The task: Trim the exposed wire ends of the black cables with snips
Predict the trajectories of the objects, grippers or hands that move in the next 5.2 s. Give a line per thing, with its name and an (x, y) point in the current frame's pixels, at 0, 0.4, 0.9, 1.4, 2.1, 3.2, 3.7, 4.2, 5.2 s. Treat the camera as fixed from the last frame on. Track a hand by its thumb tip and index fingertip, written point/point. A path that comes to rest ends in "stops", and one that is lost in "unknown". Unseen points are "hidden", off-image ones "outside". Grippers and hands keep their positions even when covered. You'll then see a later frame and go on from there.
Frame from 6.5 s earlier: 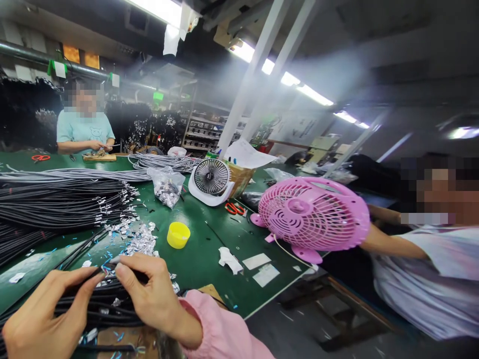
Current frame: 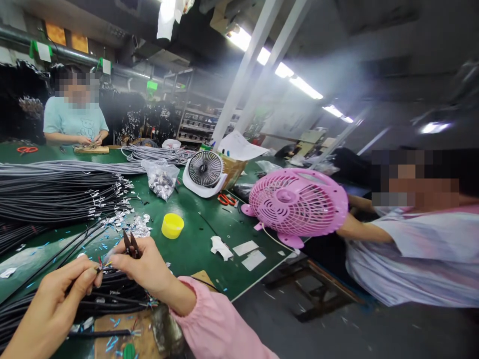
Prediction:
small black snips: (132, 247) (135, 256) (134, 262) (131, 259) (128, 271) (127, 254) (130, 267) (133, 281) (129, 270)
black cable with exposed wires: (78, 279) (73, 280) (75, 283) (75, 285) (74, 280) (74, 292) (89, 290) (78, 291) (73, 285)
left hand: (108, 266)/(99, 295) (98, 263)/(87, 297) (102, 266)/(89, 303) (102, 270)/(91, 309) (100, 272)/(99, 276) unknown
right hand: (103, 260)/(108, 263) (102, 262)/(102, 267) (102, 269)/(102, 276) (87, 269)/(101, 275) (104, 267)/(97, 272) (99, 264)/(113, 283) unknown

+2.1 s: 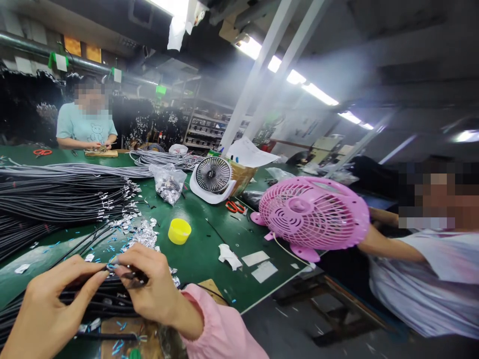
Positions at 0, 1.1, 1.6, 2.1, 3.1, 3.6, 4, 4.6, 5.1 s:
small black snips: (136, 273) (135, 256) (138, 269) (141, 284) (137, 272) (140, 275) (140, 274) (141, 273) (135, 271)
black cable with exposed wires: (85, 278) (84, 290) (98, 290) (88, 290) (83, 284) (79, 285) (79, 286) (78, 283) (87, 283)
right hand: (113, 268)/(106, 272) (109, 265)/(121, 285) unknown

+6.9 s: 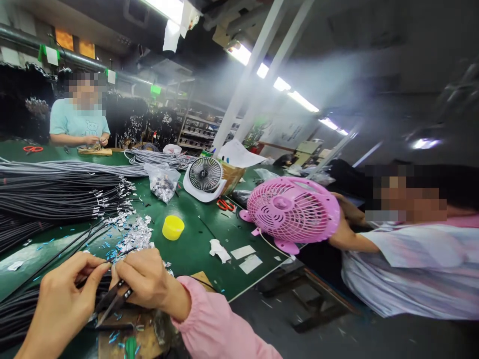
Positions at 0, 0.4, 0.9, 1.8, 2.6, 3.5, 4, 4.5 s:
small black snips: (115, 299) (128, 259) (146, 237) (138, 261) (144, 256) (131, 269) (161, 230) (142, 242)
black cable with exposed wires: hidden hidden hidden hidden hidden hidden (68, 255) (84, 237)
left hand: (112, 262)/(110, 276) (113, 261)/(104, 278) (111, 264)/(112, 276) (115, 264)/(105, 278) (106, 264)/(101, 276) (106, 260)/(110, 270) (81, 248)/(75, 256) (107, 227)/(100, 232)
right hand: (106, 278)/(118, 285) (114, 253)/(122, 266) (115, 249)/(125, 267) (117, 255)/(112, 258) (119, 259)/(120, 273) (117, 271)/(124, 280) (143, 217)/(130, 237) (123, 236)/(120, 240)

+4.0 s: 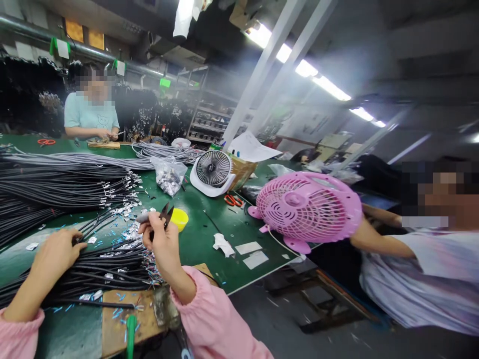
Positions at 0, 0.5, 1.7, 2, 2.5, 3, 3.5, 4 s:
small black snips: (163, 219) (145, 231) (138, 242) (137, 244) (139, 247) (141, 239) stops
black cable with exposed wires: (77, 239) (90, 223) (90, 242) (89, 246) (90, 248) (87, 244) (99, 252) (85, 249)
left hand: (88, 234)/(83, 241) (112, 215)/(105, 219) (116, 231)/(110, 238) (111, 235)/(111, 248) (109, 237)/(112, 239) (118, 232)/(110, 238) (119, 243)/(117, 252) (116, 244)/(100, 271)
right hand: (145, 206)/(133, 225) (126, 224)/(124, 228) (118, 235)/(114, 244) (118, 236)/(112, 238) (120, 236)/(117, 243) (122, 234)/(119, 237) (130, 243)/(137, 256) (124, 230)/(120, 229)

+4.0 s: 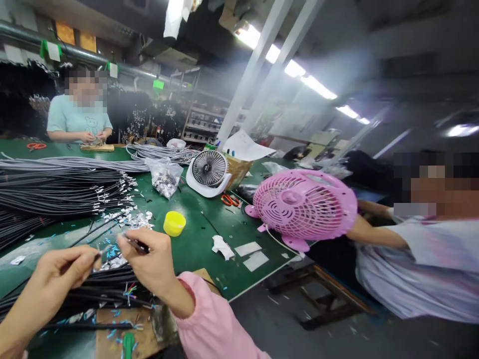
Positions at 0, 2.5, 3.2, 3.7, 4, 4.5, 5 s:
small black snips: (138, 245) (142, 260) (130, 250) (132, 236) (133, 252) (131, 256) (134, 260)
black cable with exposed wires: (73, 264) (94, 272) (83, 261) (83, 269) (78, 271) (67, 272) (69, 274)
left hand: (107, 257)/(92, 287) (115, 243)/(112, 257) (115, 256)/(104, 260) (104, 258)/(104, 265) (93, 256)/(100, 260) (90, 257)/(90, 263) (87, 258)/(93, 265)
right hand: (118, 240)/(114, 238) (123, 255)/(122, 265) (107, 247)/(102, 250) (108, 246)/(118, 256) (102, 252)/(114, 266) (111, 253)/(101, 254) (113, 254)/(107, 266)

